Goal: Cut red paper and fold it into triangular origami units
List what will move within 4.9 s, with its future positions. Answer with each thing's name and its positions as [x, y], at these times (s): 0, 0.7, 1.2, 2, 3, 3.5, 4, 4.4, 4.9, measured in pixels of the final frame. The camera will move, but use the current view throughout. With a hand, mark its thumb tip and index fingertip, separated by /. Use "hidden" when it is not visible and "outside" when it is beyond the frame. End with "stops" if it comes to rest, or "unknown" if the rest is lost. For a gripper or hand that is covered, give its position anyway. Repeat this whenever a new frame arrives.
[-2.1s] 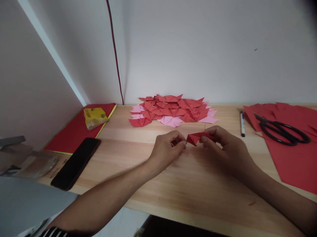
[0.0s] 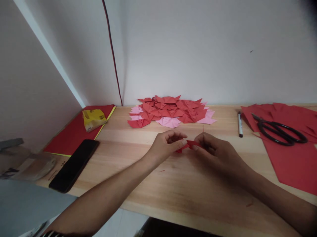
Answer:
folded red paper origami unit: [188, 144] [189, 143] [192, 143] [187, 149] [190, 146] [186, 149] [186, 150] [185, 152] [188, 149]
left hand: [187, 142]/[186, 137] [186, 142]/[184, 138] [186, 144]/[187, 137] [189, 142]/[187, 147] [187, 148]/[189, 147] [187, 146]/[186, 149] stops
right hand: [194, 146]/[198, 151] [198, 144]/[198, 143] [203, 146]/[198, 146] [198, 151]/[190, 140] [194, 146]/[193, 148] [193, 148]/[183, 142] [194, 147]/[185, 145] [195, 148]/[188, 150] [193, 145]/[192, 147]

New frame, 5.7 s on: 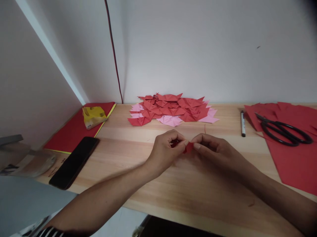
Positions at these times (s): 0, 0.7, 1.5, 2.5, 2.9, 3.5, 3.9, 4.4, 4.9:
folded red paper origami unit: [190, 147] [190, 150] [207, 128] [201, 139] [201, 136] [202, 132] stops
left hand: [186, 143]/[187, 146] [190, 146]/[188, 149] [202, 128]/[203, 131] [210, 136]/[203, 142] [209, 132]/[206, 137] [207, 129]/[204, 135] [201, 128]/[201, 131] stops
right hand: [194, 144]/[193, 150] [194, 146]/[196, 154] [216, 125]/[212, 130] [212, 139]/[203, 138] [212, 135]/[204, 136] [209, 136]/[203, 136] [208, 134]/[204, 132] [207, 135]/[204, 133] [207, 132]/[205, 133]

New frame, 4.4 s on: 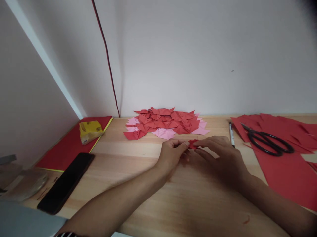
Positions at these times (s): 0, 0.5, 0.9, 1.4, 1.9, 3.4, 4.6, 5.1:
left hand: [191, 142]/[193, 146] [191, 143]/[194, 144] [195, 147]/[195, 144] [194, 148]/[194, 146] [193, 150]/[195, 151] [195, 152]/[194, 157] [197, 153]/[196, 160] [195, 155]/[193, 159]
right hand: [198, 149]/[196, 147] [198, 146]/[197, 147] [198, 144]/[198, 146] [197, 145]/[198, 146] [196, 145]/[198, 146] [194, 148]/[194, 156] [198, 146]/[205, 156] [197, 147]/[204, 158]

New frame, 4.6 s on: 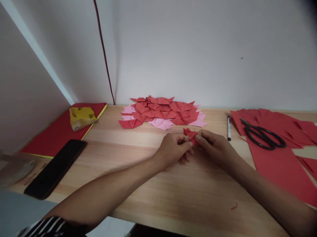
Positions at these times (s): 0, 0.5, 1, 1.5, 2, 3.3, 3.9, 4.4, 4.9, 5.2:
left hand: [194, 144]/[192, 150] [192, 145]/[189, 149] [191, 143]/[190, 149] [191, 143]/[191, 149] [188, 139]/[191, 145] [193, 143]/[194, 152] [192, 142]/[193, 150] [192, 144]/[192, 152] stops
right hand: [195, 137]/[201, 147] [194, 138]/[200, 148] [193, 139]/[199, 151] [195, 137]/[202, 148] [195, 141]/[193, 138] [194, 137]/[198, 141] [193, 138]/[193, 143] [193, 140]/[197, 147] [192, 142]/[192, 147] [192, 142]/[192, 146]

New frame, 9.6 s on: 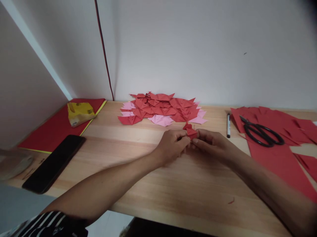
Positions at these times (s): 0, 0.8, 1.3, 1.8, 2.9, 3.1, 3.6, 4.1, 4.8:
left hand: [188, 141]/[189, 148] [188, 140]/[189, 148] [187, 139]/[188, 146] [187, 140]/[188, 147] [186, 137]/[185, 141] stops
right hand: [191, 141]/[193, 146] [191, 139]/[193, 145] [192, 138]/[194, 146] [193, 139]/[194, 146] [195, 132]/[196, 135] [194, 134]/[195, 133] [195, 134]/[194, 134] [196, 133]/[194, 130] [196, 133]/[193, 129]

